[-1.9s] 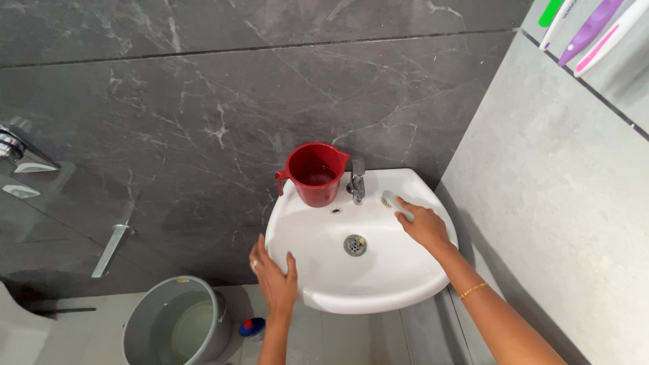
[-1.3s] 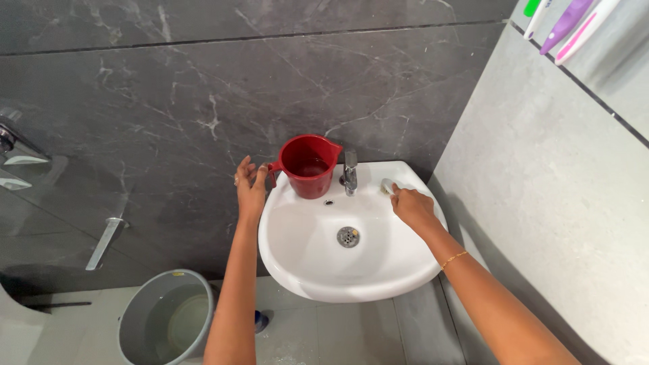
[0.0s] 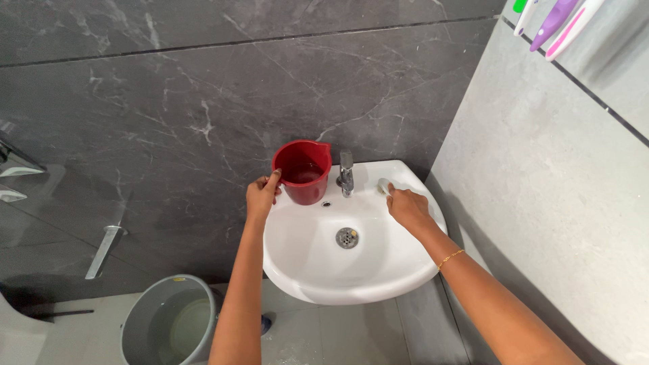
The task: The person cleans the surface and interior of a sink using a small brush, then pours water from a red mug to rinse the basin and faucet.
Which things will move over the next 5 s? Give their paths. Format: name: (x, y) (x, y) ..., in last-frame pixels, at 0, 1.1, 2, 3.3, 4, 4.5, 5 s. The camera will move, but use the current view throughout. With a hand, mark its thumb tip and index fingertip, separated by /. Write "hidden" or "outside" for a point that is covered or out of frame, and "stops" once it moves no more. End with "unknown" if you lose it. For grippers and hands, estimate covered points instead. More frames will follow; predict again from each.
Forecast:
red plastic mug: (303, 171) (294, 192) (284, 199) (306, 153) stops
small grey scrub brush: (387, 189) (385, 189) (335, 211) (353, 155) (352, 153) (349, 163) (347, 159)
left hand: (278, 169)/(280, 186) (270, 191)/(270, 202) (264, 190)/(255, 197) (300, 128)/(287, 141) stops
right hand: (390, 198)/(390, 186) (388, 199)/(388, 186) (339, 221)/(334, 206) (355, 164)/(354, 151) (357, 161)/(357, 152) (351, 167)/(351, 156) (353, 168)/(350, 160)

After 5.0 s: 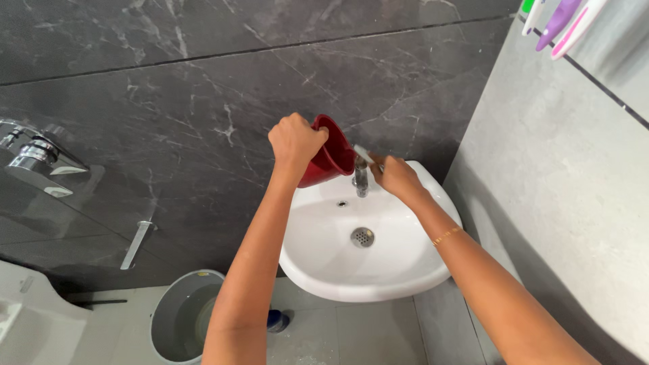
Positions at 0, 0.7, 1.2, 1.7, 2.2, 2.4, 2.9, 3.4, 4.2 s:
red plastic mug: (327, 153) (327, 156) (326, 159) (327, 162) (304, 169) (299, 172) (287, 173) (265, 172) (241, 168)
small grey scrub brush: (366, 157) (381, 172) (369, 174) (372, 173) (333, 201) (335, 185) (321, 196) (312, 187) (317, 173)
left hand: (322, 129)/(309, 141) (320, 133)/(307, 144) (320, 136)/(307, 145) (319, 139)/(306, 148) (296, 148)/(283, 157) (287, 155)/(278, 166) (269, 161)/(261, 170) (234, 169)/(238, 180) (213, 170)/(219, 179)
right hand: (372, 167)/(369, 158) (388, 181)/(385, 173) (375, 186)/(376, 176) (378, 184)/(380, 172) (340, 214)/(340, 195) (337, 204)/(337, 188) (326, 199)/(322, 182) (328, 202)/(318, 181) (329, 192)/(321, 172)

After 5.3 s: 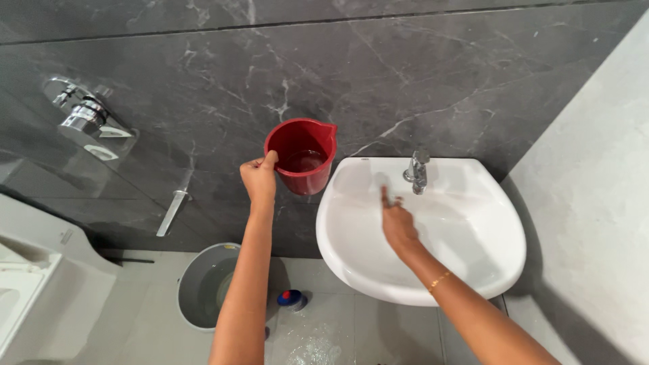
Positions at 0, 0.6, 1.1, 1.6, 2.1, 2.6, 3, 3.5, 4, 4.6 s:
red plastic mug: (302, 155) (309, 171) (324, 172) (327, 172) (331, 169) (337, 163) (346, 160) (347, 159) (351, 159) (355, 157)
small grey scrub brush: (383, 185) (384, 182) (380, 179) (356, 181) (368, 173) (385, 176) (393, 171) (380, 183) (357, 191) (396, 172)
left hand: (272, 152)/(275, 162) (289, 158)/(279, 164) (312, 156)/(301, 167) (317, 155)/(306, 167) (323, 153)/(312, 164) (330, 146)/(317, 155) (337, 143)/(324, 153) (340, 141)/(327, 151) (348, 142)/(334, 149) (346, 142)/(334, 152)
right hand: (392, 210)/(387, 184) (391, 212)/(387, 183) (394, 203)/(387, 174) (375, 206)/(363, 180) (378, 198)/(371, 171) (390, 204)/(387, 175) (393, 201)/(392, 173) (389, 210)/(385, 183) (372, 210)/(365, 188) (400, 203)/(396, 174)

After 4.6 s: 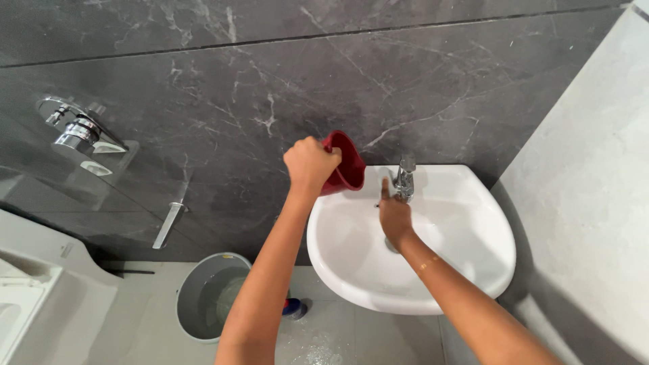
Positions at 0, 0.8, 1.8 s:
red plastic mug: (342, 163) (314, 162) (292, 177)
small grey scrub brush: (385, 178) (330, 204) (333, 191)
left hand: (332, 149)/(321, 158) (292, 153)/(283, 158) (276, 166)/(268, 171)
right hand: (390, 209)/(385, 180) (339, 219)/(332, 204) (344, 192)/(336, 184)

